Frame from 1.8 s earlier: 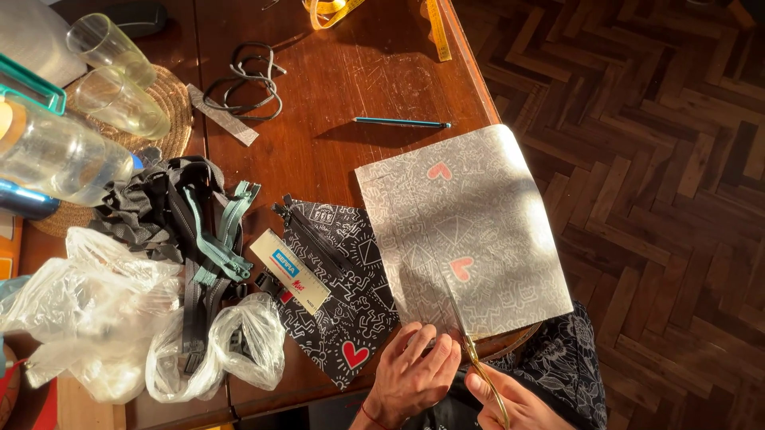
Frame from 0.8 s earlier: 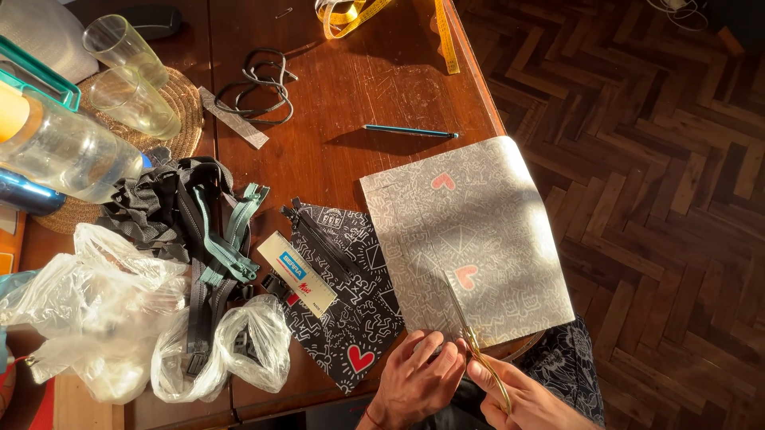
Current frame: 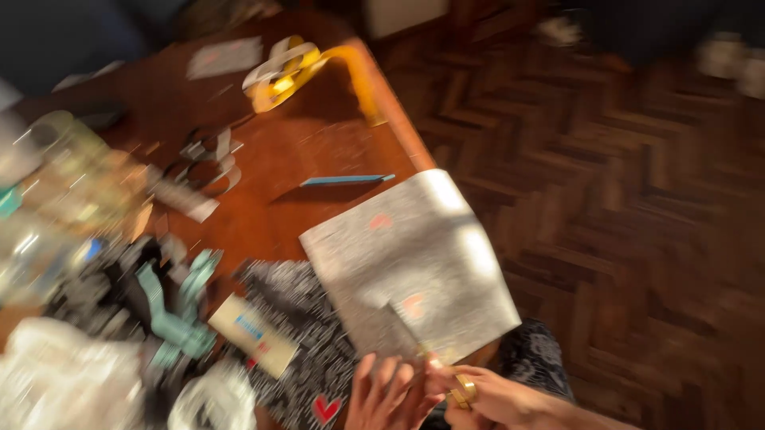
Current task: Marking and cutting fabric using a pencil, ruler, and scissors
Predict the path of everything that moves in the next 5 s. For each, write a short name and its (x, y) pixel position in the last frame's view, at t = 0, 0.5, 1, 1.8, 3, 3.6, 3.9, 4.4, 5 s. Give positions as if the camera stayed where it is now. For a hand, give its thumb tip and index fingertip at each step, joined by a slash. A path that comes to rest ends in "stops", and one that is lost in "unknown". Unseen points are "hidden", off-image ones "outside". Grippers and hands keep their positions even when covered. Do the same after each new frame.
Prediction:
gold-handled scissors: (430, 357) (417, 364) (428, 382) (425, 371) (414, 351) (407, 334) (405, 329) (402, 316) (393, 301)
large gray fabric sheet with hearts: (409, 269) (404, 276) (424, 295) (421, 298) (415, 293) stops
left hand: (442, 401)/(428, 360) (402, 354)/(401, 345) (448, 414)/(429, 400) (437, 403)/(433, 376) (442, 406)/(428, 379) (430, 409)/(433, 386) (429, 408)/(432, 380) stops
right hand: (426, 363)/(462, 400) (436, 363)/(425, 376) (424, 400)/(404, 406) (418, 392)/(405, 393) (412, 371)/(406, 392) (404, 356)/(416, 380) (404, 349)/(400, 371) (403, 338)/(407, 327) (390, 322)/(399, 339)

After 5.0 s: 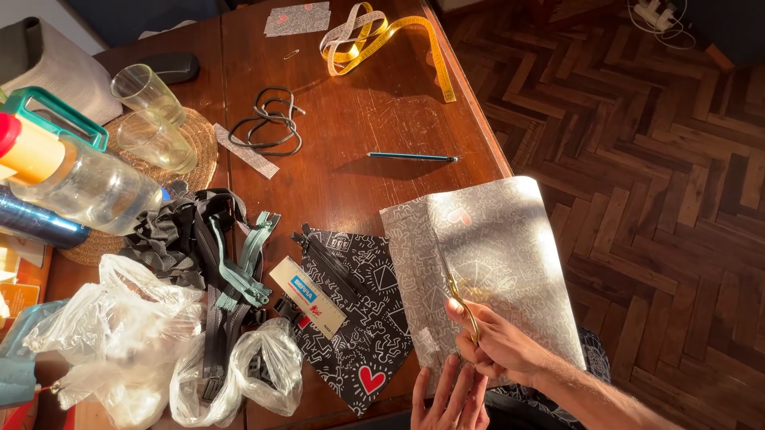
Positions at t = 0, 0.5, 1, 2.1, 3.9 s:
gold-handled scissors: (452, 285) (449, 268) (446, 254) (438, 233) (527, 247)
large gray fabric sheet with hearts: (482, 282) (482, 282) (483, 284) (490, 280) (434, 164)
long gray fabric strip: hidden hidden hidden (418, 293) (461, 320)
left hand: (477, 394)/(485, 371) (474, 390)/(484, 364) (474, 391)/(485, 364) (479, 379)/(487, 362) (405, 396)/(412, 399)
right hand: (448, 306)/(453, 324) (452, 292)/(445, 287) (444, 271)/(436, 272) (429, 246)/(419, 244) (502, 281)/(537, 232)

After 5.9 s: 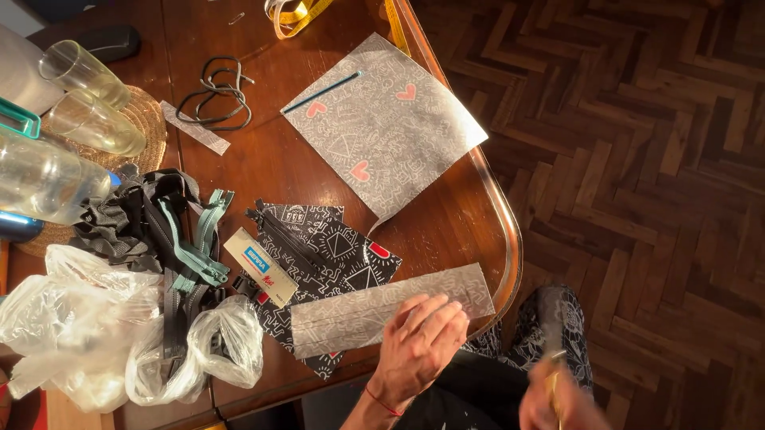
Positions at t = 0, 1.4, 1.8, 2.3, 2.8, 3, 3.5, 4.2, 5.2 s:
gold-handled scissors: (555, 364) (473, 305) (472, 304) (470, 298) (464, 299) (466, 296) (469, 293) (467, 292) (460, 286)
long gray fabric strip: (392, 311) (418, 238) (412, 240) (407, 235) (402, 237) (406, 241) (412, 246) (405, 253) (393, 262)
left hand: (470, 320)/(464, 316) (448, 252)/(419, 223) (446, 251)/(417, 224) (440, 246)/(408, 219) (435, 247)/(411, 219) (438, 248)/(416, 226) (451, 257)/(426, 232) (450, 262)/(421, 232) (440, 272)/(397, 228)
right hand: (531, 392)/(547, 386) (465, 360)/(453, 345) (464, 356)/(470, 349) (462, 346)/(463, 343) (456, 356)/(454, 342) (455, 351)/(460, 339) (460, 347)/(461, 338) (451, 339)/(463, 340) (444, 329)/(455, 331)

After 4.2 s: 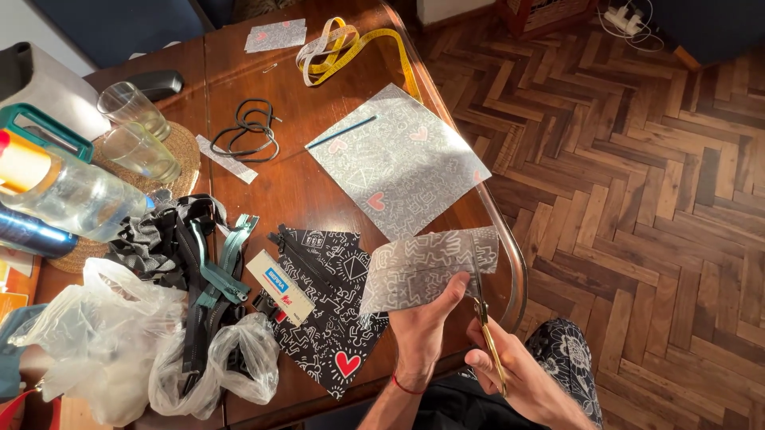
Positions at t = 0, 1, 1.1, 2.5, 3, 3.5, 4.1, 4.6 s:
gold-handled scissors: (482, 309) (474, 303) (470, 302) (487, 229) (313, 121) (360, 185) (521, 223) (598, 303)
long gray fabric strip: (424, 269) (411, 280) (407, 279) hidden hidden (440, 318) (468, 318) (465, 278)
small black patterned fabric scrap: hidden hidden hidden (442, 253) (298, 164) (244, 188) stops
left hand: (466, 277)/(439, 250) (456, 288)/(415, 248) (452, 287)/(410, 248) unknown
right hand: (468, 353)/(478, 358) (461, 343)/(469, 348) (459, 341)/(461, 348) (459, 258)/(475, 235) (300, 165)/(311, 142) (359, 220)/(385, 215) (488, 252)/(503, 243) (584, 344)/(574, 346)

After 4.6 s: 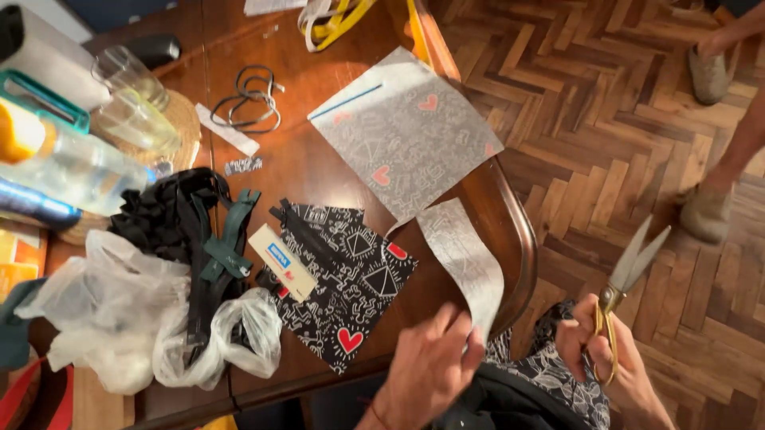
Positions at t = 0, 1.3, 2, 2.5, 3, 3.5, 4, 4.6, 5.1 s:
gold-handled scissors: (611, 297) (468, 373) (473, 358) (478, 346) (481, 351) (481, 353) (480, 354) (482, 362) (482, 363)
long gray fabric strip: (471, 265) (427, 227) (444, 237) (446, 232) (448, 230) (445, 231) (447, 232) (450, 243) (451, 247)
left hand: (480, 328)/(471, 337) (437, 272)/(426, 307) (452, 316)/(450, 303) (451, 306)/(455, 298) (460, 308)/(461, 307) (456, 307)/(459, 311) (461, 305)/(464, 309) (464, 322)/(470, 321) (468, 330)/(472, 329)
right hand: (593, 340)/(583, 339) (477, 409)/(469, 417) unknown

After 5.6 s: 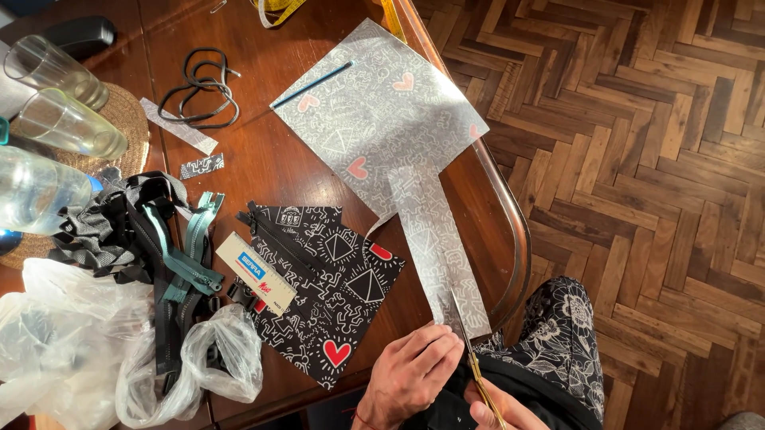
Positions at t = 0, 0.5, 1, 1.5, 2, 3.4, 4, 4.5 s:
gold-handled scissors: (473, 361) (473, 360) (470, 357) (469, 348) (470, 335) (468, 314) (464, 297) (461, 286)
long gray fabric strip: (436, 253) (441, 258) (442, 262) (446, 260) (450, 247) (452, 246) (450, 242) (447, 235)
left hand: (457, 346)/(459, 345) (457, 356)/(460, 351) (454, 359)/(459, 358) (452, 360)/(455, 358) (467, 360)/(464, 337) (457, 353)/(463, 331) (461, 345)/(462, 324) (459, 344)/(463, 329)
right hand: (463, 397)/(454, 397) (461, 397)/(444, 390) (466, 389)/(442, 375) (447, 371)/(434, 361) (474, 369)/(449, 351) (460, 339)/(449, 350) (459, 322)/(453, 347) (457, 308)/(456, 337)

